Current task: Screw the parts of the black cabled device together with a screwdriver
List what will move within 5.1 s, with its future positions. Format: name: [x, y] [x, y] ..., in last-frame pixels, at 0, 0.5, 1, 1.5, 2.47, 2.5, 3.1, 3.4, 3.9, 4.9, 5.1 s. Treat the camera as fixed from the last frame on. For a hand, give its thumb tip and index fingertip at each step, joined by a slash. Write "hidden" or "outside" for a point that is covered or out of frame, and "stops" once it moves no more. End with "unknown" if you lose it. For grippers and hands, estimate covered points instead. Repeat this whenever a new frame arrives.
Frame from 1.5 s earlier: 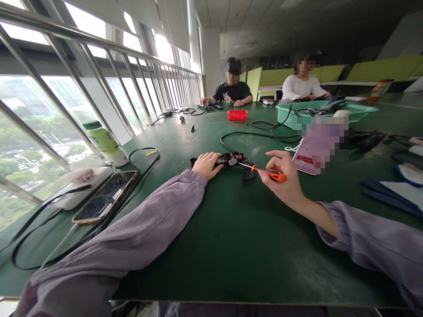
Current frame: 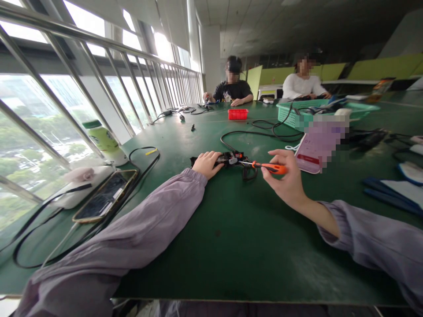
right hand: [263, 170]/[269, 158] [263, 171]/[272, 154] [262, 171]/[271, 155] [261, 171]/[271, 154] [258, 173]/[265, 159] [258, 173]/[264, 163] [262, 171]/[266, 162] [260, 171]/[265, 162] [260, 173]/[262, 167] [259, 173]/[263, 165] [261, 173]/[265, 159]

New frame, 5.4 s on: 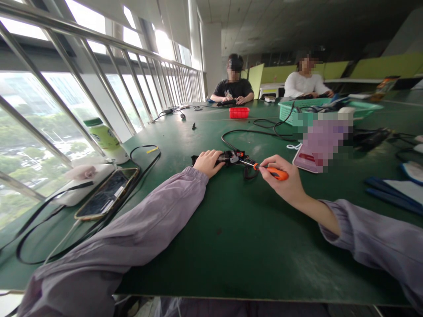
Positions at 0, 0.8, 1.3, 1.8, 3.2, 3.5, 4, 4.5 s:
orange and black screwdriver: [266, 170] [266, 169] [266, 169] [266, 169] [249, 192] [248, 193] [248, 192] [257, 169]
black cabled device: [220, 158] [220, 158] [220, 158] [220, 158] [207, 160] [171, 154] [166, 154] [184, 148]
left hand: [224, 163]/[223, 155] [224, 163]/[222, 155] [224, 162]/[222, 154] [224, 162]/[222, 154] [210, 165]/[206, 158] [176, 159]/[170, 152] [169, 159]/[167, 152] [187, 155]/[183, 146]
right hand: [261, 170]/[264, 169] [262, 170]/[270, 153] [263, 170]/[272, 151] [263, 171]/[271, 153] [249, 204]/[244, 199] [249, 203]/[244, 199] [248, 204]/[243, 199] [256, 179]/[251, 173]

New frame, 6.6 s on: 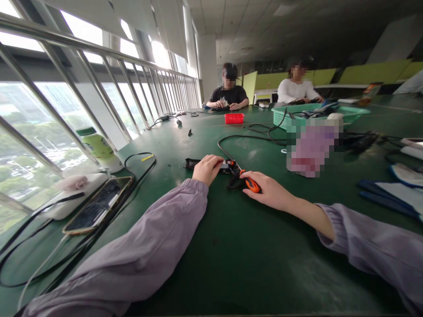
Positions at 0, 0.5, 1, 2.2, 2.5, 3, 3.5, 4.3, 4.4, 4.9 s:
orange and black screwdriver: [246, 178] [246, 180] [245, 181] [245, 181] [246, 181] [245, 181] [245, 181] [245, 134] [246, 133] [236, 138]
left hand: [221, 163]/[224, 163] [221, 169]/[224, 164] [168, 167]/[173, 161] [166, 165]/[169, 165] [205, 161]/[207, 161] [225, 165]/[226, 164] [227, 167]/[228, 166] [224, 171]/[219, 159] stops
right hand: [245, 192]/[240, 178] [246, 196]/[239, 182] [246, 196]/[238, 182] [246, 196]/[238, 182] [246, 196]/[238, 181] [246, 196]/[239, 182] [246, 196]/[238, 182] [243, 124]/[244, 127] [242, 123]/[245, 127] [233, 131]/[236, 133]

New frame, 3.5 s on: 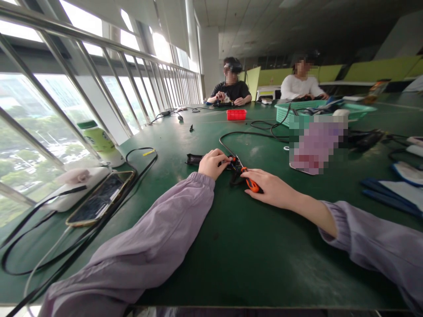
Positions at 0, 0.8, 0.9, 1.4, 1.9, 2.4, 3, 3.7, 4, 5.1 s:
orange and black screwdriver: [247, 177] [249, 129] [250, 128] [239, 132] [239, 132] [240, 133] [240, 138] [239, 137] [238, 138] [240, 142]
left hand: [229, 162]/[230, 162] [226, 166]/[221, 155] stops
right hand: [248, 191]/[240, 177] [247, 118]/[248, 122] [247, 117]/[249, 122] [237, 125]/[239, 127] [232, 121]/[242, 132] [235, 128]/[243, 129] [237, 129]/[242, 132] [240, 133]/[238, 130] [231, 125]/[242, 137] [237, 131]/[243, 139]

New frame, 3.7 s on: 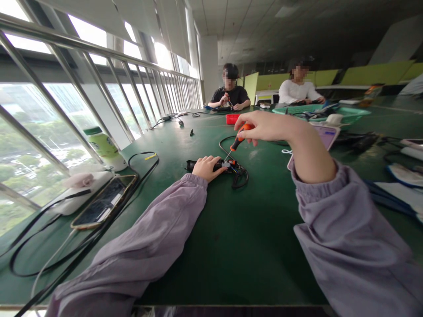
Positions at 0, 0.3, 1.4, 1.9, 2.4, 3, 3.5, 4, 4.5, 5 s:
right hand: [237, 138]/[236, 135] [229, 131]/[239, 141] [234, 136]/[241, 143] [236, 140]/[242, 145] [230, 138]/[237, 142] [231, 136]/[233, 136] [235, 140]/[232, 131] [236, 142]/[231, 127] [235, 140]/[232, 127] [238, 139]/[233, 125]

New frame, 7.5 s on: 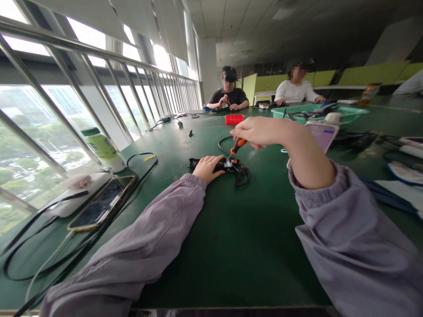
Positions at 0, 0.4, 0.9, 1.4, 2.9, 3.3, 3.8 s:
right hand: [232, 134]/[236, 141] [238, 140]/[232, 130] [236, 140]/[234, 137] [236, 143]/[237, 144] [234, 141]/[243, 145] [236, 141]/[238, 139] [234, 144]/[240, 146]

